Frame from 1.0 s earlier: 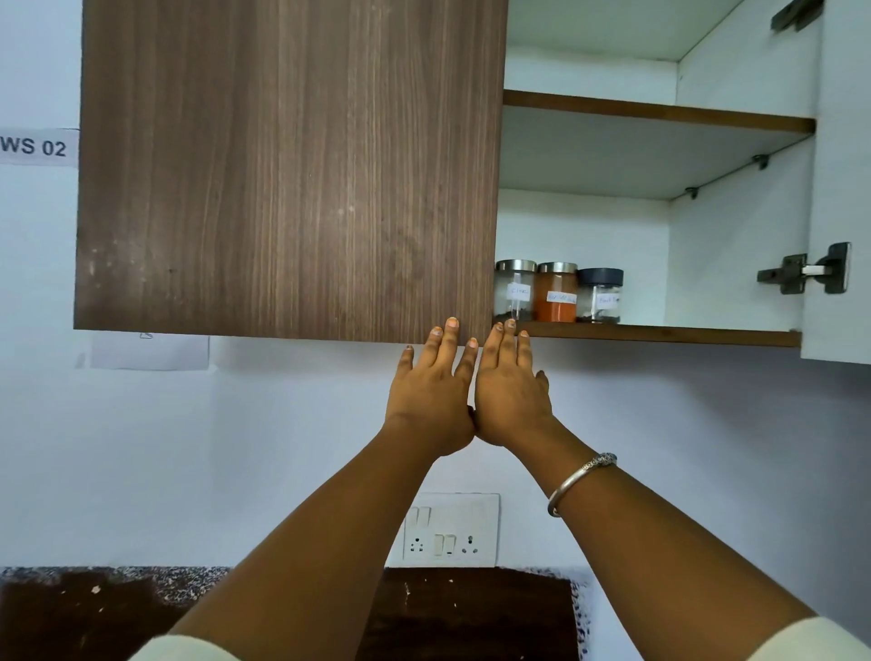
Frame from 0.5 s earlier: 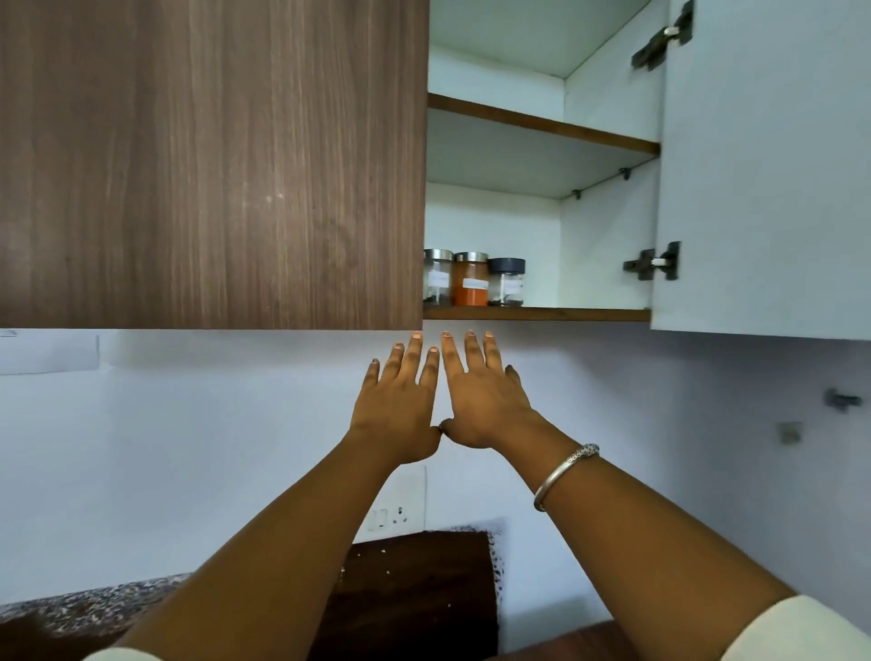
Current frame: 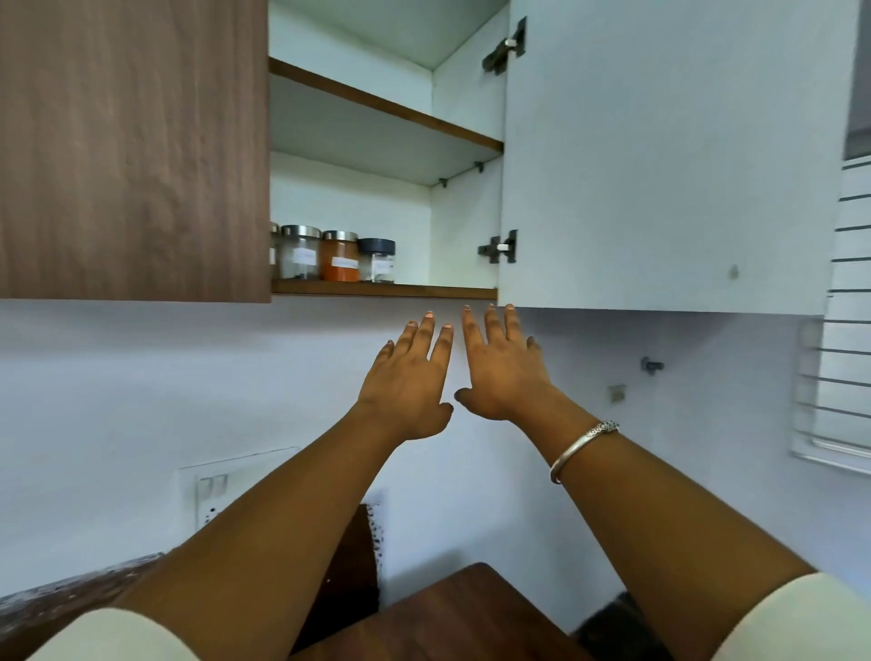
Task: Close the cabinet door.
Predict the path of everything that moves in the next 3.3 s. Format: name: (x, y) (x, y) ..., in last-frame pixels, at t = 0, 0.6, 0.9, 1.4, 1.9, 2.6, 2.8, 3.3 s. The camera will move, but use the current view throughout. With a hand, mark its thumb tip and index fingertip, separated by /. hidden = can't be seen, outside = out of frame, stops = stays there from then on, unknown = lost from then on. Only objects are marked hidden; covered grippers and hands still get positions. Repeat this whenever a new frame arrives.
wood-grain cabinet door with white inner face: (676, 157) (736, 156) (767, 159) (778, 159) (677, 97) (462, 129) (434, 140) (393, 146)
left hand: (454, 398)/(446, 317) (699, 370)/(696, 285) (765, 364)/(777, 271) (769, 341)/(805, 253) (598, 317)/(601, 276) (350, 339)/(351, 270) (324, 360)/(323, 279) (306, 357)/(289, 280)
right hand: (451, 388)/(468, 302) (685, 339)/(702, 263) (765, 291)/(819, 235) (758, 292)/(825, 232) (600, 280)/(630, 219) (345, 313)/(338, 258) (311, 336)/(311, 270) (273, 338)/(285, 268)

